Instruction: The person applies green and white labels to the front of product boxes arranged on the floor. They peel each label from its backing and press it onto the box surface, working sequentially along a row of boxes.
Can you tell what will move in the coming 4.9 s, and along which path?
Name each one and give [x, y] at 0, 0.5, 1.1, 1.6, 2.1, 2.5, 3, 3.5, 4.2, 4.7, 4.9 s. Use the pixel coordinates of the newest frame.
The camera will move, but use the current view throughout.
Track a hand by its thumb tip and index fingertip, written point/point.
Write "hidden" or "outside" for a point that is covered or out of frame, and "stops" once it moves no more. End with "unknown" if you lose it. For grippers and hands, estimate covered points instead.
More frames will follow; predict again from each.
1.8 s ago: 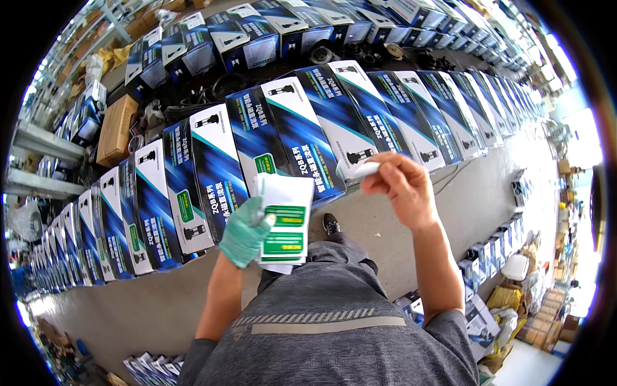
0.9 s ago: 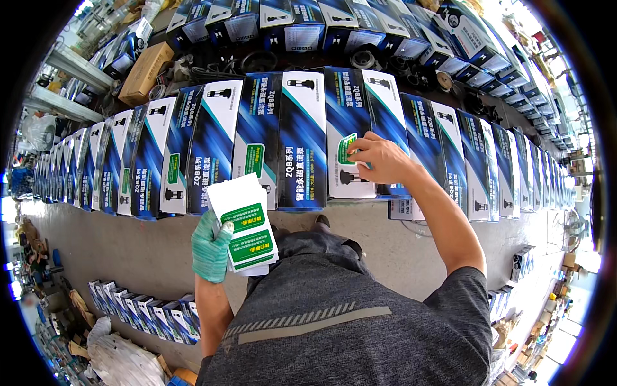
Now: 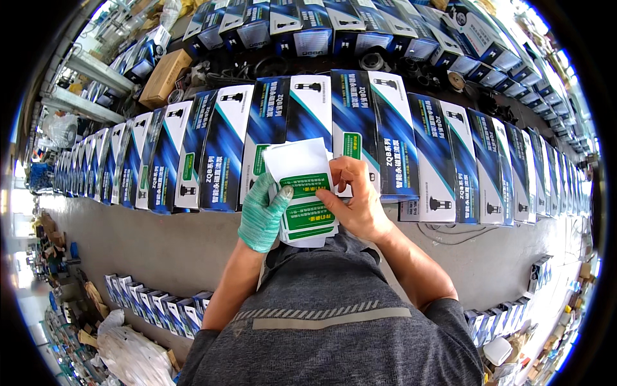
stack of label sheets: [303, 191] [342, 199] [353, 201] [352, 205] [378, 192] [395, 195] [403, 198] [398, 198] [344, 213] stops
green and white label: [305, 185] [340, 213] [352, 214] [350, 215] [380, 211] [405, 209] [416, 214] [408, 213] [444, 183] [436, 178] [437, 175]
green and white label: [309, 214] [356, 235] [362, 242] [359, 244] [390, 232] [413, 231] [421, 235] [414, 235] [366, 241] stops
left hand: [292, 189]/[288, 168] [320, 181]/[322, 177] [334, 177]/[337, 178] [340, 179]/[345, 179] [363, 176]/[365, 176] [379, 177]/[380, 175] [388, 181]/[389, 179] [383, 177]/[384, 175] [320, 202]/[319, 201] stops
right hand: [322, 193]/[332, 165] [365, 208]/[358, 194] [376, 214]/[372, 202] [374, 220]/[370, 208] [406, 208]/[403, 200] [426, 201]/[425, 191] [434, 205]/[434, 195] [432, 210]/[433, 203] [442, 169]/[439, 165] [434, 175]/[429, 164] [439, 183]/[436, 171]

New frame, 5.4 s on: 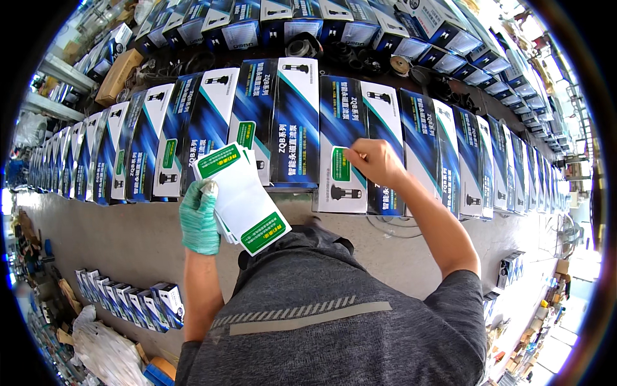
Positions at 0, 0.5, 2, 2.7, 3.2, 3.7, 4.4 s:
stack of label sheets: [241, 198] [282, 185] [337, 182] [326, 199] [323, 208] [326, 205] [360, 187]
green and white label: [263, 234] [309, 224] [351, 217] [439, 185] [423, 178] [428, 174] [428, 174]
left hand: [211, 186]/[214, 184] [254, 170]/[256, 170] [322, 157]/[325, 157] [300, 185]/[299, 185] [298, 199]/[297, 198] [301, 194]/[299, 193] [344, 171]/[338, 170]
right hand: [347, 159]/[353, 164] [323, 186]/[326, 175] [370, 219]/[365, 213] [436, 174]/[432, 167] [419, 177]/[414, 168] [431, 182]/[421, 182] [418, 184]/[411, 184]

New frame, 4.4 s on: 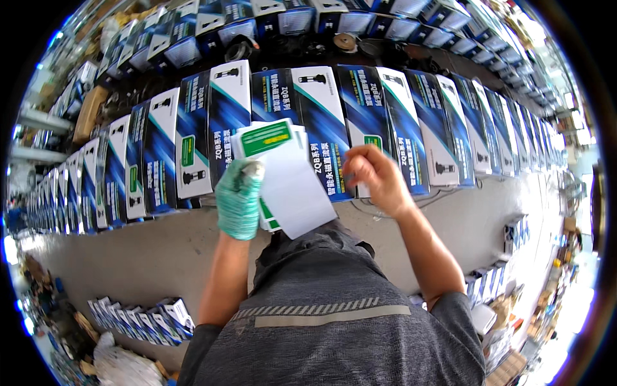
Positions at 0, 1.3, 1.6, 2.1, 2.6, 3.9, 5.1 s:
stack of label sheets: [282, 178] [404, 367] outside outside [323, 380] [314, 346] [317, 329]
green and white label: hidden [411, 368] outside outside [323, 384] [315, 349] [315, 355]
green and white label: hidden [397, 370] outside outside [322, 381] hidden [317, 329]
green and white label: hidden [384, 374] outside outside [321, 380] [311, 344] [315, 329]
left hand: [260, 166]/[258, 166] [401, 369]/[403, 355] [392, 385]/[412, 372] outside [326, 381]/[325, 378] [312, 345]/[311, 343] [319, 330]/[319, 327]
right hand: [351, 161]/[348, 162] [393, 379]/[392, 374] outside outside outside [315, 349]/[318, 351] [311, 355]/[312, 355]

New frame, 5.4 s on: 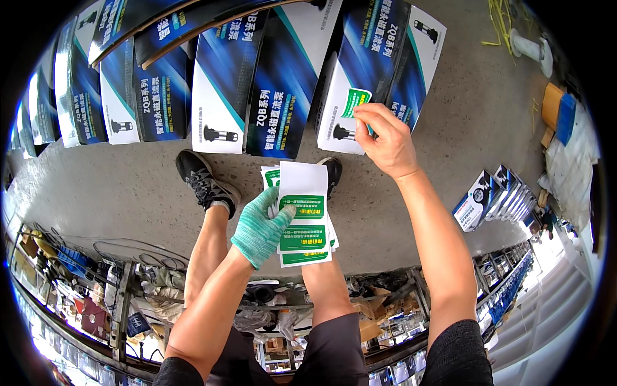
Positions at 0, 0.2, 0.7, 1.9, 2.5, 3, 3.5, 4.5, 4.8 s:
stack of label sheets: [302, 212] [299, 213] [301, 210] [257, 194] [252, 198] [254, 199] [254, 210] [186, 189] [132, 205]
green and white label: [302, 207] [299, 206] [301, 202] [264, 219] [261, 226] [256, 221] [212, 118] [213, 106] [213, 106]
green and white label: [303, 237] [300, 237] [303, 235] [290, 238] [289, 242] [290, 240] [267, 255] [216, 229] [160, 241]
left hand: [294, 210]/[291, 192] [292, 209]/[288, 190] [295, 206]/[291, 186] [242, 186]/[252, 186] [243, 195]/[251, 195] [239, 187]/[247, 188] [253, 206]/[252, 202] [167, 186]/[183, 180] [122, 196]/[136, 190]
right hand: [361, 122]/[360, 115] [358, 119]/[358, 112] [361, 119]/[346, 119] [279, 211]/[266, 194] [272, 212]/[260, 201] [266, 212]/[248, 206] [218, 99]/[213, 94] [230, 56]/[230, 57] [152, 229]/[129, 185]

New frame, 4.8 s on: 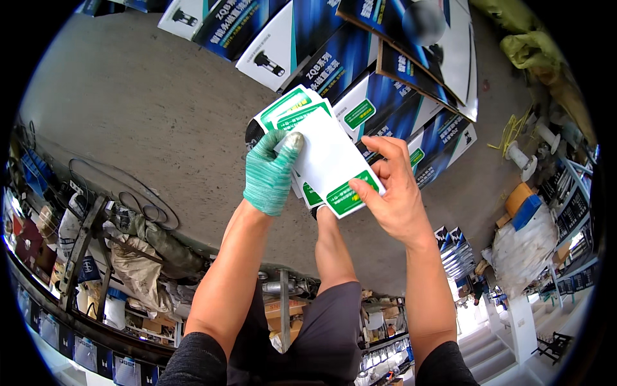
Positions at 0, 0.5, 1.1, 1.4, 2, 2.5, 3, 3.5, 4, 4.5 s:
stack of label sheets: [318, 152] [298, 166] [284, 150] [248, 135] [234, 121] [235, 125] [223, 133] [216, 128] [213, 102] [165, 75]
green and white label: [352, 193] [344, 224] [309, 223] [261, 187] [249, 149] [241, 147] [280, 45] [282, 38] [287, 39] [287, 39]
left hand: [298, 137]/[299, 137] [263, 137]/[264, 136] [280, 142]/[279, 140] [244, 118]/[245, 120] [225, 109]/[228, 112] [221, 110]/[223, 113] [215, 124]/[215, 128] [211, 117]/[212, 122] [198, 97]/[202, 104] [161, 81]/[168, 85]
right hand: [355, 183]/[362, 146] [353, 231]/[352, 169] [335, 216]/[318, 195] [282, 170]/[272, 158] [266, 140]/[256, 125] [260, 123]/[250, 113] [296, 37]/[296, 33] [301, 32]/[298, 20] [322, 22]/[314, 20] [171, 89]/[199, 75]

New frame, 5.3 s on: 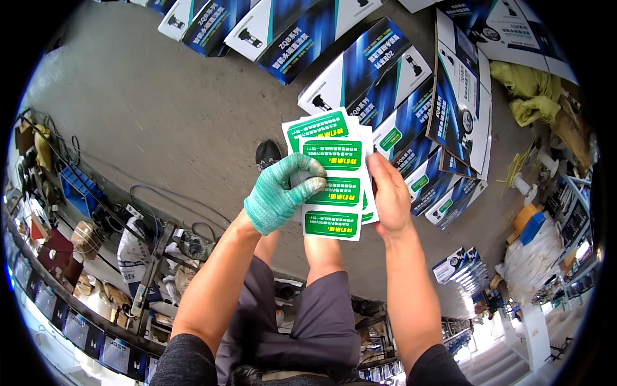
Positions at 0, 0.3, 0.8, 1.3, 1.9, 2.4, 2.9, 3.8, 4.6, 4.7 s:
stack of label sheets: [330, 174] [352, 178] [338, 169] [312, 158] [307, 148] [300, 141] [301, 146] [302, 152] [274, 147] [279, 148]
green and white label: [332, 154] [363, 164] [350, 157] [327, 145] [326, 136] [314, 134] [312, 134] [312, 138] [335, 83] [336, 77]
left hand: [320, 186]/[321, 172] [347, 170]/[304, 127] [327, 158]/[312, 128] [296, 145]/[302, 143] [305, 156]/[302, 149] [302, 159]/[305, 145] [306, 155]/[307, 147] [308, 161]/[309, 151] [271, 142]/[265, 136] [275, 144]/[270, 138]
right hand: [369, 159]/[355, 157] [364, 192]/[358, 169] [351, 176]/[348, 161] [337, 151]/[327, 147] [338, 142]/[340, 137] [305, 150]/[310, 133] [308, 147]/[309, 137] [312, 145]/[313, 144] [339, 96]/[340, 91] [338, 90]/[339, 86]

